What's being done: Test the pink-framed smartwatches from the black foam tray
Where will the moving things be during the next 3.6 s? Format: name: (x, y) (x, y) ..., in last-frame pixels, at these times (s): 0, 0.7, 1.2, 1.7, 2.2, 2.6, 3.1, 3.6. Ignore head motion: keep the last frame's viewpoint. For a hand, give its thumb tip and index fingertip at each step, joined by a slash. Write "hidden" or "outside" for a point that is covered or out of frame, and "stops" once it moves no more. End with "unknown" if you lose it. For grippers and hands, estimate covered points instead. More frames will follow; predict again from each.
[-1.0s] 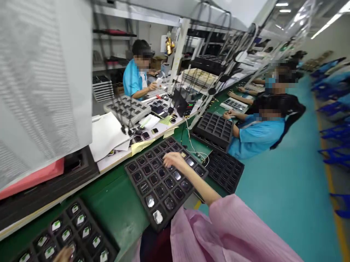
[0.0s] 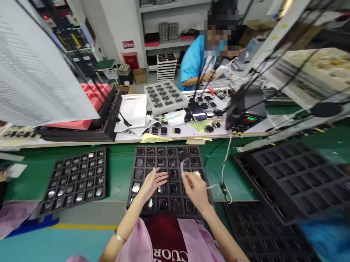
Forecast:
black charging dock with white cable: (183, 156) (134, 170) (135, 168) (136, 176) hidden hidden hidden hidden
pink-framed smartwatch: (141, 151) (138, 150) (137, 151) (139, 174) (136, 181) (137, 181) (136, 177) (138, 171)
left hand: (155, 168)/(161, 169) (137, 169)/(139, 168) (137, 168)/(140, 167) (141, 178)/(143, 172) (138, 182)/(139, 185) (139, 181)/(141, 182) (138, 176)/(141, 178) (139, 175)/(141, 170)
right hand: (182, 176)/(180, 176) (135, 152)/(135, 149) (134, 155)/(134, 150) (141, 178)/(134, 171) (137, 186)/(130, 175) (136, 187)/(131, 174) (135, 184)/(130, 169) (137, 174)/(134, 165)

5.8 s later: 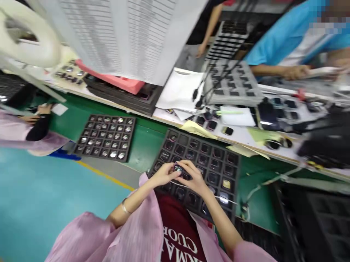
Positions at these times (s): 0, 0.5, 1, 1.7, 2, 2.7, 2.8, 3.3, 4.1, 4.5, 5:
pink-framed smartwatch: (178, 170) (182, 173) (182, 173) (186, 141) stops
pink-framed smartwatch: (194, 144) (194, 144) (194, 144) (195, 144) (195, 144) (183, 171) (184, 173) (187, 178) (188, 177) (188, 178) (189, 188)
left hand: (183, 172)/(180, 171) (186, 175)/(184, 174) (186, 176)/(184, 173) (185, 173)/(181, 172) (183, 173)/(182, 171) (190, 179)/(186, 174) (190, 180)/(186, 176) (193, 184)/(189, 181) (193, 182)/(189, 180) (193, 184)/(188, 183) (192, 193)/(193, 186)
right hand: (177, 175)/(176, 162) (180, 180)/(180, 165) (179, 179)/(179, 165) (184, 141)/(186, 136) (194, 145)/(197, 141) (182, 177)/(181, 166) (182, 178)/(181, 167) (183, 184)/(186, 172) (184, 183)/(187, 172) (184, 185)/(187, 173) (191, 197)/(189, 181)

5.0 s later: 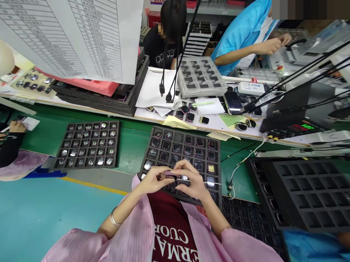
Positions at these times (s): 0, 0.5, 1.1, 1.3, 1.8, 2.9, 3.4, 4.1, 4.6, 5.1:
pink-framed smartwatch: (170, 175) (171, 177) (169, 180) (169, 179) (170, 180) (170, 182) (180, 139) stops
pink-framed smartwatch: (189, 139) (189, 139) (189, 139) (189, 139) (189, 139) (189, 139) (190, 140) (191, 141) (174, 173) (174, 179)
left hand: (174, 180)/(176, 174) (177, 183)/(177, 181) (173, 178)/(166, 185) (177, 185)/(174, 182) (178, 188)/(175, 184) (177, 187)/(174, 185) (176, 174)/(172, 178) (177, 174)/(175, 171) (181, 178)/(180, 175) (180, 183)/(177, 182)
right hand: (173, 184)/(170, 169) (172, 173)/(170, 175) (169, 186)/(165, 171) (169, 185)/(165, 171) (170, 185)/(167, 172) (171, 187)/(167, 173) (178, 138)/(179, 133) (184, 142)/(186, 138) (175, 178)/(171, 166) (172, 186)/(172, 174)

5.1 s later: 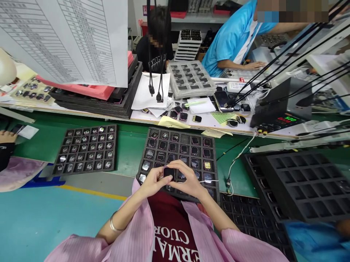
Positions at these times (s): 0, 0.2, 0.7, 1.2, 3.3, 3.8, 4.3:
pink-framed smartwatch: (169, 173) (170, 173) (172, 172) (172, 170) (186, 140) stops
left hand: (174, 176)/(173, 176) (175, 176)/(173, 177) (176, 174)/(173, 176) (176, 172)/(173, 174) (180, 166)/(178, 165) (182, 166)/(183, 163) (183, 170)/(181, 165)

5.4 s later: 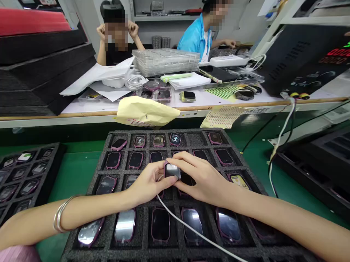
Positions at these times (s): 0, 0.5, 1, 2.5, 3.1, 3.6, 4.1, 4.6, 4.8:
pink-framed smartwatch: (172, 172) (174, 173) (174, 173) (196, 140) stops
pink-framed smartwatch: (215, 137) (215, 137) (215, 137) (216, 145) (187, 173) (187, 177) (185, 174) stops
right hand: (175, 176)/(165, 163) (174, 179)/(168, 164) (175, 179)/(169, 163) (219, 150)/(215, 145) (189, 181)/(178, 164) (193, 183)/(181, 169) (189, 182)/(180, 164) (185, 185)/(180, 166) (185, 185)/(179, 166)

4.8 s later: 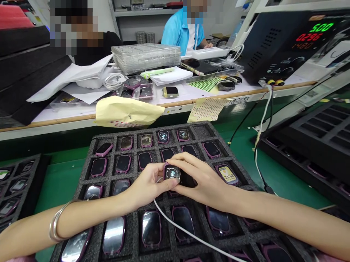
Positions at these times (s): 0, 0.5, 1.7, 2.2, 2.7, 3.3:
pink-framed smartwatch: (172, 173) (172, 174) (204, 132) stops
pink-framed smartwatch: (211, 149) (211, 149) (213, 155) (175, 172) (175, 175) (173, 177)
right hand: (173, 182)/(165, 164) (174, 180)/(166, 164) (217, 164)/(211, 152) (176, 184)/(169, 167) (177, 182)/(169, 166) (173, 187)/(169, 172)

